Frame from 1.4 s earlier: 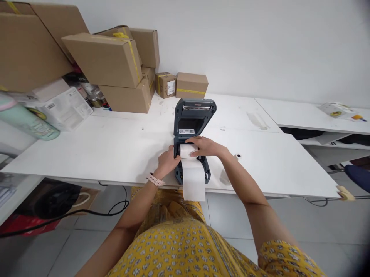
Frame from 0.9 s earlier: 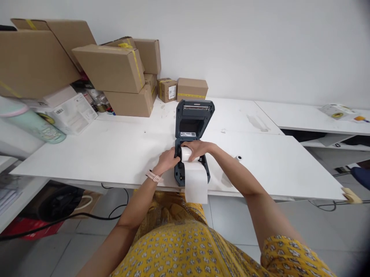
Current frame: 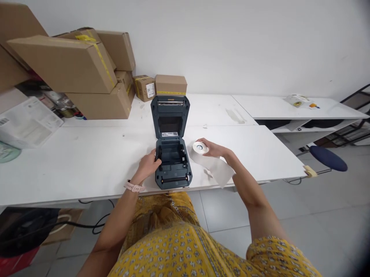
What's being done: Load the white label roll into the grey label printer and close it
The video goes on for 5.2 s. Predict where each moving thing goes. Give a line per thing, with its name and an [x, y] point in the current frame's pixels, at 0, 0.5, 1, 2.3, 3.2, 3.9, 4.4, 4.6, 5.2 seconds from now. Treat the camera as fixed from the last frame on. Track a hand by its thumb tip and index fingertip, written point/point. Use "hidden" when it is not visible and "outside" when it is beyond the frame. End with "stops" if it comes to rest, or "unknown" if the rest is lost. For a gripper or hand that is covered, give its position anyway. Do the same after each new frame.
grey label printer with hinged lid: [172, 141] [171, 140] [172, 140] [172, 140] [171, 139] [171, 139] [171, 139] [172, 142] [175, 159]
small white paper roll: [219, 154] [220, 154] [281, 168] [171, 163] [173, 164] [173, 161] [172, 161] [172, 161] hidden
left hand: [158, 159]/[159, 151] [158, 159]/[159, 151] [158, 160]/[159, 151] [161, 159]/[159, 152] [171, 172]/[176, 168] [174, 177]/[177, 170] [175, 197]/[178, 188] [172, 199]/[176, 193] [167, 168]/[158, 156]
right hand: [203, 156]/[197, 142] [220, 157]/[217, 150] [273, 170]/[249, 157] [169, 165]/[168, 164] [168, 176]/[166, 164] [184, 150]/[182, 145] [199, 100]/[188, 93] [198, 106]/[184, 102] [183, 169]/[189, 155]

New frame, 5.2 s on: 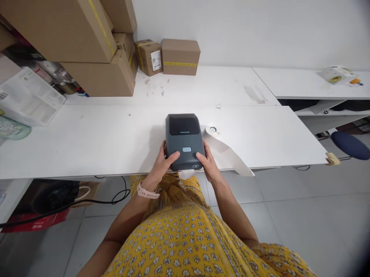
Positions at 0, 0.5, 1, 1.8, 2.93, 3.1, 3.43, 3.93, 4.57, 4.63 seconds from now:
grey label printer with hinged lid: [184, 142] [185, 142] [184, 142] [185, 143] [185, 120] [185, 120] [185, 120] [182, 122] stops
small white paper roll: hidden hidden hidden hidden [184, 143] [184, 144] [186, 144] [280, 141] [233, 139] [233, 139]
left hand: [179, 151]/[168, 138] [169, 161]/[166, 150] [195, 172]/[198, 175] [183, 173]/[185, 186] [174, 143]/[168, 130] [174, 143]/[168, 130] [172, 143]/[163, 126] [170, 142]/[164, 126] stops
right hand: [196, 152]/[201, 138] [200, 153]/[206, 139] [198, 157]/[205, 141] [199, 160]/[195, 146] [188, 122]/[188, 122] [180, 141]/[179, 141] [185, 147]/[175, 137] [280, 141]/[277, 129] [239, 135]/[235, 125] [237, 132]/[234, 122]

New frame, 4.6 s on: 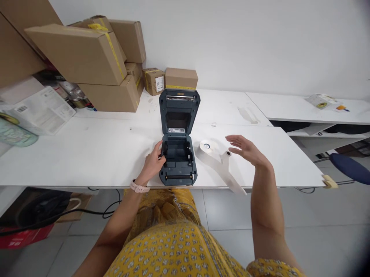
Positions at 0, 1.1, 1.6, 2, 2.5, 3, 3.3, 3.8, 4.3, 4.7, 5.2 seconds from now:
grey label printer with hinged lid: [177, 137] [178, 136] [178, 136] [179, 135] [180, 134] [180, 134] [178, 134] [178, 137] [180, 155] stops
large white label roll: [206, 148] [179, 150] stops
left hand: [165, 156]/[163, 140] [163, 157]/[160, 141] [164, 156]/[161, 141] [164, 156]/[161, 141] [164, 156]/[161, 142] [165, 155]/[162, 145] [173, 165]/[162, 149] [170, 173]/[158, 157] [164, 169]/[155, 156] [167, 170]/[164, 158] [164, 184]/[159, 175]
right hand: [228, 149]/[226, 139] [173, 161]/[169, 147] [170, 164]/[167, 151] [169, 183]/[166, 166] [170, 188]/[166, 171] [169, 189]/[169, 176] [184, 169]/[180, 161] [202, 94]/[189, 97] unknown

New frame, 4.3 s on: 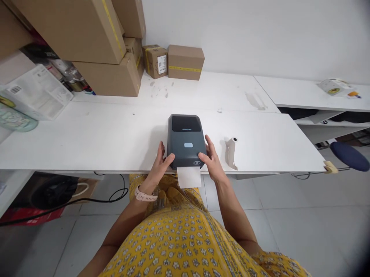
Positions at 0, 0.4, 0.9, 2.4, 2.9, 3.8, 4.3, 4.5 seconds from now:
grey label printer with hinged lid: [187, 141] [186, 142] [186, 143] [186, 143] [187, 141] [186, 122] stops
large white label roll: [184, 136] [184, 136] [184, 136] [184, 136] [184, 136] [184, 136] [183, 138] [209, 133]
left hand: [172, 154]/[161, 142] [176, 155]/[171, 144] [173, 169]/[166, 160] [164, 150]/[163, 137] [169, 157]/[166, 141] [171, 142]/[169, 133] stops

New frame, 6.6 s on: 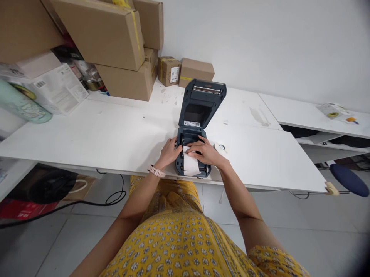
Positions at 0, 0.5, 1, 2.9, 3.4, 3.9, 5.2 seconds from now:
grey label printer with hinged lid: [196, 129] [196, 128] [196, 128] [196, 128] [198, 129] [196, 149] [197, 150]
left hand: [180, 146]/[180, 138] [180, 146]/[179, 138] [180, 146]/[180, 138] [187, 148]/[180, 137] [191, 169]/[172, 146] [187, 156]/[172, 141] [202, 179]/[203, 184]
right hand: [189, 154]/[187, 154] [190, 165]/[184, 159] [187, 169]/[183, 163] [192, 175]/[186, 168] [239, 82]/[213, 83] [204, 163]/[215, 146] [205, 162]/[211, 149]

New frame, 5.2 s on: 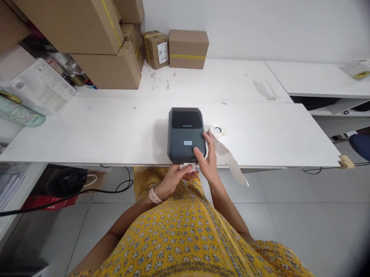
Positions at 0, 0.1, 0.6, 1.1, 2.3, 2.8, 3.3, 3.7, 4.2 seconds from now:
grey label printer with hinged lid: [187, 136] [186, 136] [187, 135] [185, 117] [185, 115] stops
large white label roll: [217, 132] [217, 132] [217, 132] [217, 132] [217, 132] [218, 131] [210, 118] [184, 129] [182, 127]
small white paper roll: [185, 137] [185, 137] [185, 137] [185, 137] [243, 138] [241, 138] [239, 138] stops
left hand: [195, 166]/[197, 170] [192, 170]/[195, 177] [159, 144]/[166, 134] [170, 130]/[166, 123] [171, 133]/[173, 127] [171, 133]/[173, 126] [171, 133]/[174, 127] [170, 134]/[174, 125] [171, 133]/[172, 124]
right hand: [196, 149]/[202, 133] [194, 150]/[191, 142] [205, 149]/[197, 136] [208, 56]/[210, 43] [244, 141]/[240, 135] [223, 139]/[214, 123] [207, 134]/[201, 114] [183, 139]/[178, 124] [180, 149]/[178, 137]

